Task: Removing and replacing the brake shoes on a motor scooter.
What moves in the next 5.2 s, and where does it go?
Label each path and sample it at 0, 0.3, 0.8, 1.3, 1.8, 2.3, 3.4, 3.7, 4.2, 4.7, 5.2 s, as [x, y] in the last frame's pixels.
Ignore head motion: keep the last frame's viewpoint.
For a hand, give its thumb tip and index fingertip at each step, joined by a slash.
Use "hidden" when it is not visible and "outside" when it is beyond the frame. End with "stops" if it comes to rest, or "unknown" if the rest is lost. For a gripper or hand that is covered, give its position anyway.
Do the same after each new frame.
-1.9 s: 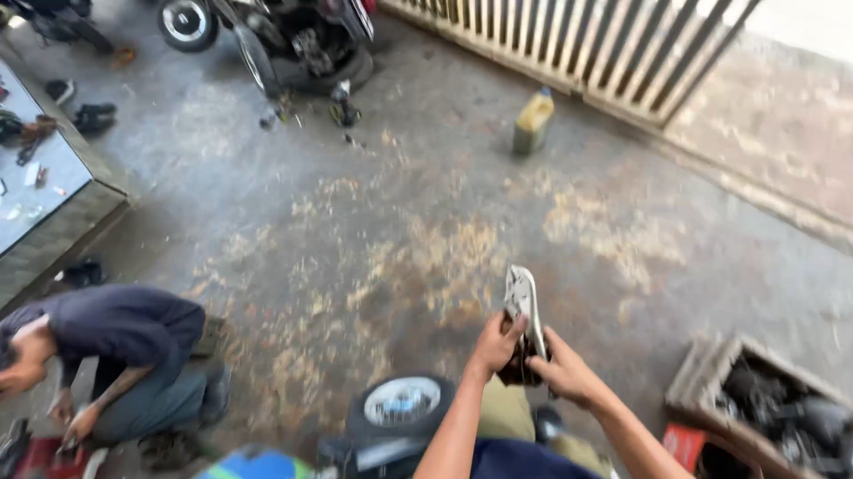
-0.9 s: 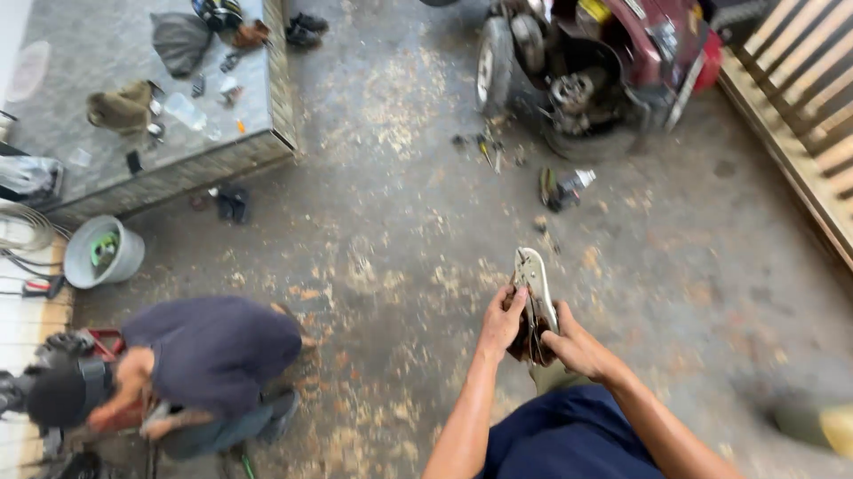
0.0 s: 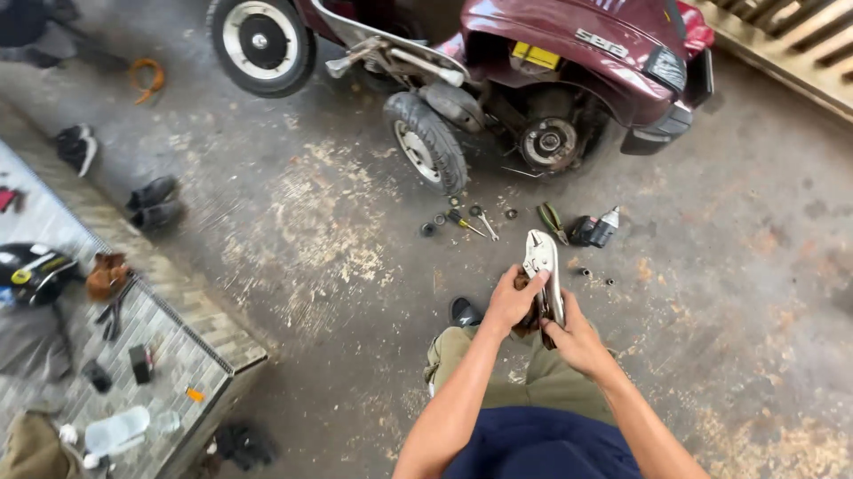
silver locking pliers: [546, 282] [523, 253] [526, 208] [513, 163] [523, 175] [527, 193] [518, 200] [530, 194] [516, 131] [497, 127] [496, 135]
brown rag: [525, 314] [501, 279] [482, 226] [475, 208] [475, 211] [455, 210] stops
left hand: [556, 272]/[529, 268] [520, 242]/[514, 250] [478, 201]/[480, 204] [491, 200]/[486, 198] [482, 179]/[483, 183] [510, 177]/[522, 200] [525, 186]/[529, 206] [521, 175]/[533, 214] [508, 151]/[519, 132] [494, 147]/[499, 120] [491, 149]/[500, 125]
right hand: [540, 322]/[548, 293] [519, 285]/[524, 259] [528, 237]/[533, 204] [514, 197]/[516, 165] [514, 205]/[531, 172] [519, 220]/[537, 198] [509, 217]/[518, 195] [525, 200]/[535, 189] [509, 122]/[531, 115] [498, 132]/[501, 117] [500, 153]/[490, 131]

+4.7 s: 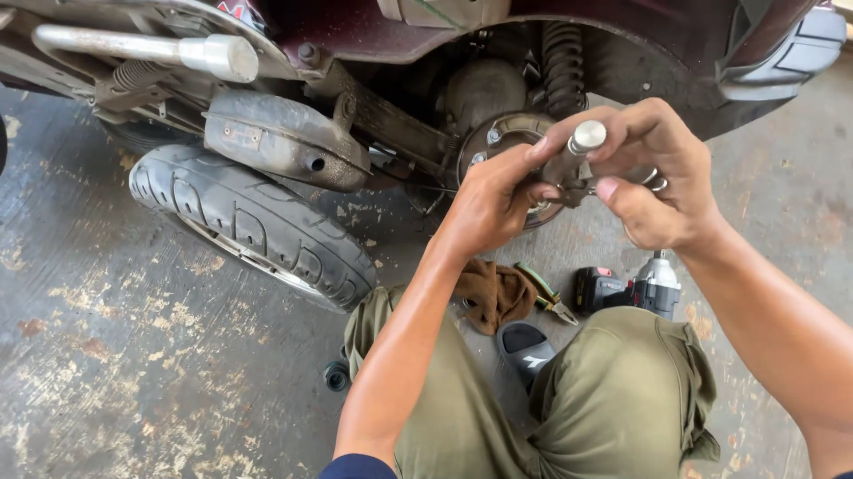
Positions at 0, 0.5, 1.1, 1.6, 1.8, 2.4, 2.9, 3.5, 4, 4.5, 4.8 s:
silver locking pliers: [573, 166] [568, 178] [568, 187] [550, 205] [547, 196] [538, 185] [525, 179] [540, 192] [548, 211] [531, 223] [547, 212]
left hand: [554, 192]/[559, 144] [541, 194]/[556, 148] [543, 199]/[552, 161] [525, 207]/[535, 177] [529, 203]/[524, 179] [532, 197]/[533, 156] [522, 182]/[524, 156] [518, 196]/[520, 176] [517, 202]/[520, 180] [490, 204]/[500, 186] [503, 197]/[515, 183]
right hand: [601, 189]/[608, 159] [617, 226]/[578, 193] [636, 246]/[583, 204] [634, 270]/[548, 230] [627, 259]/[552, 220] [594, 233]/[554, 158] [652, 220]/[605, 171] [618, 232]/[543, 196] [602, 234]/[522, 236] [551, 264]/[484, 225] [582, 256]/[510, 213]

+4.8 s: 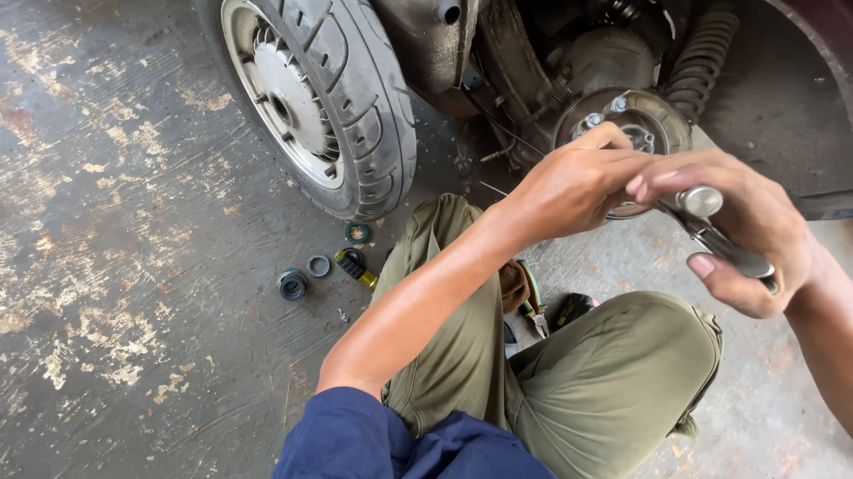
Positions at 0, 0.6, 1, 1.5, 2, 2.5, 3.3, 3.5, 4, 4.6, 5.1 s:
silver locking pliers: [685, 209] [684, 207] [684, 232] [625, 220] [689, 186] [684, 184] [637, 197] [634, 201] [699, 106] [810, 80] [830, 97]
left hand: [626, 184]/[654, 172] [648, 200]/[662, 180] [639, 200]/[659, 170] [669, 204]/[667, 179] [685, 220]/[667, 181] [687, 200]/[679, 167] [544, 163]/[539, 143] [542, 162]/[537, 145] [726, 166]/[717, 148] [720, 146]/[709, 125] [752, 163]/[783, 116]
right hand: [705, 263]/[666, 186] [719, 273]/[742, 219] [690, 270]/[673, 246] [628, 286]/[613, 230] [658, 259]/[640, 196] [644, 261]/[627, 192] [682, 248]/[631, 171] [691, 271]/[641, 181] [732, 112]/[749, 62] outside outside

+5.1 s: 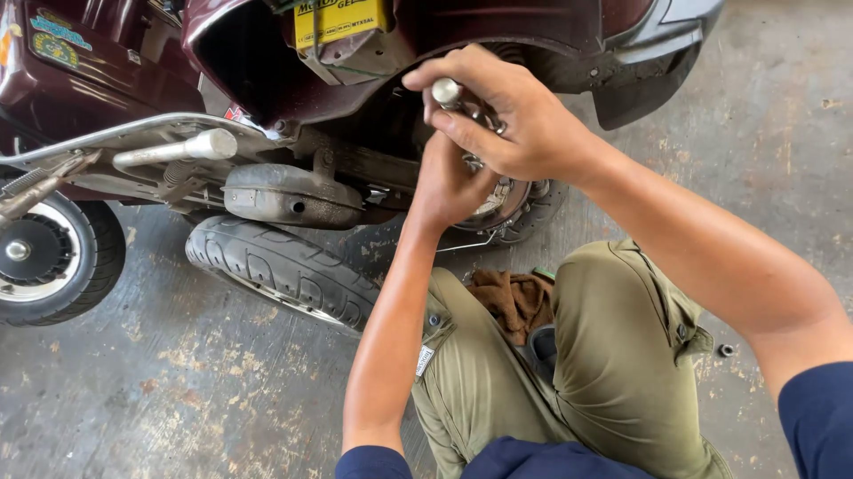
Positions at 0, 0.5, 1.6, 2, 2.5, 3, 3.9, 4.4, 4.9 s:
silver locking pliers: [469, 117] [486, 103] [510, 126] [506, 130] [500, 144] [469, 153] [437, 202] [472, 199] [478, 213]
left hand: [500, 159]/[490, 117] [483, 132]/[495, 78] [522, 133]/[533, 109] [494, 130]/[517, 97] [472, 161]/[510, 110] [510, 167]/[481, 126] [441, 191]/[433, 191] [459, 190]/[459, 186] [394, 227]/[414, 223]
right hand: [441, 123]/[415, 85] [470, 114]/[465, 53] [543, 178]/[495, 77] [562, 179]/[498, 86] [530, 182]/[469, 121] [462, 181]/[429, 141] [404, 228]/[403, 194] [437, 264]/[435, 250] [445, 292]/[444, 290]

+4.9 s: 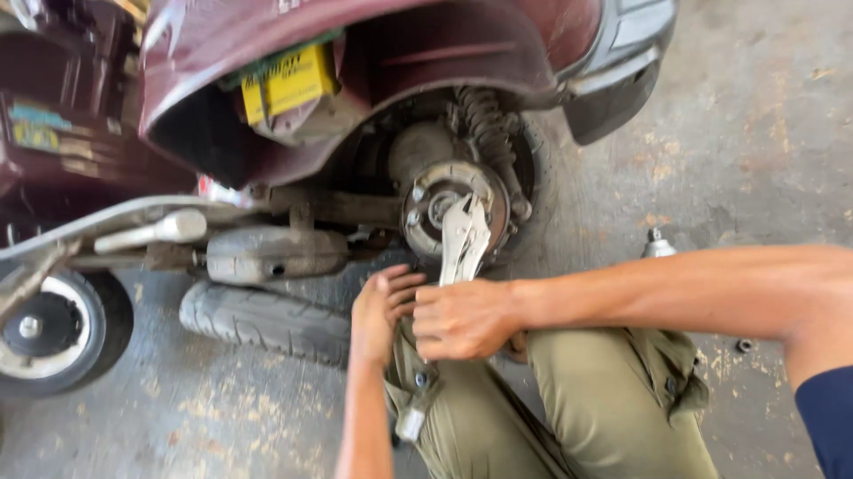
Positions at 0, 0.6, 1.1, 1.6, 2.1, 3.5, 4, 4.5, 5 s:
silver locking pliers: [461, 261] [471, 274] [473, 279] [477, 297] [491, 277] [556, 329] [532, 357] [534, 336] [532, 351]
curved brake shoe: [426, 241] [426, 241] [426, 241] [426, 241] [426, 241] [426, 241] [426, 241] [426, 241] [457, 242]
left hand: [380, 278]/[401, 268] [485, 285]/[477, 294] [476, 273]/[477, 295] [476, 282]/[491, 284] [497, 283]/[501, 278] [504, 312]/[534, 339] [487, 253]/[414, 181] [484, 249]/[415, 177] [476, 248]/[413, 175]
right hand: [435, 352]/[437, 345] [463, 364]/[464, 365] [463, 364]/[459, 362] [498, 324]/[536, 306] [517, 292]/[517, 301] [528, 307]/[560, 315] [538, 380]/[536, 336] [531, 334]/[536, 322] [502, 241]/[518, 207]

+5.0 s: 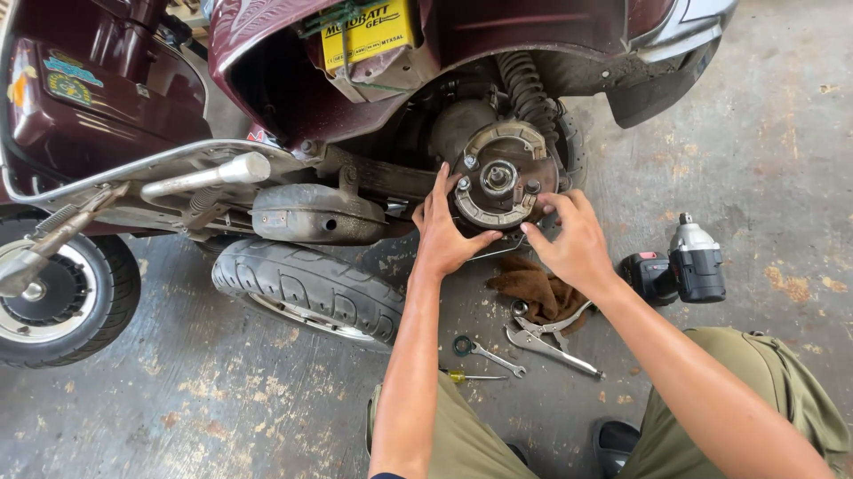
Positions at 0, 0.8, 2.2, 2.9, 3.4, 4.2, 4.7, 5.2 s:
left hand: [499, 236]/[445, 165] [499, 235]/[444, 163] [471, 189]/[458, 170] [467, 187]/[457, 177] [469, 187]/[460, 175] [469, 189]/[459, 177] [466, 186]/[460, 172] [462, 185]/[452, 171]
right hand: [525, 229]/[541, 198] [523, 231]/[540, 199] [519, 232]/[541, 203] [517, 227]/[538, 196] [497, 244]/[527, 220] [515, 230]/[536, 206] [498, 237]/[524, 212] [520, 235]/[530, 203]

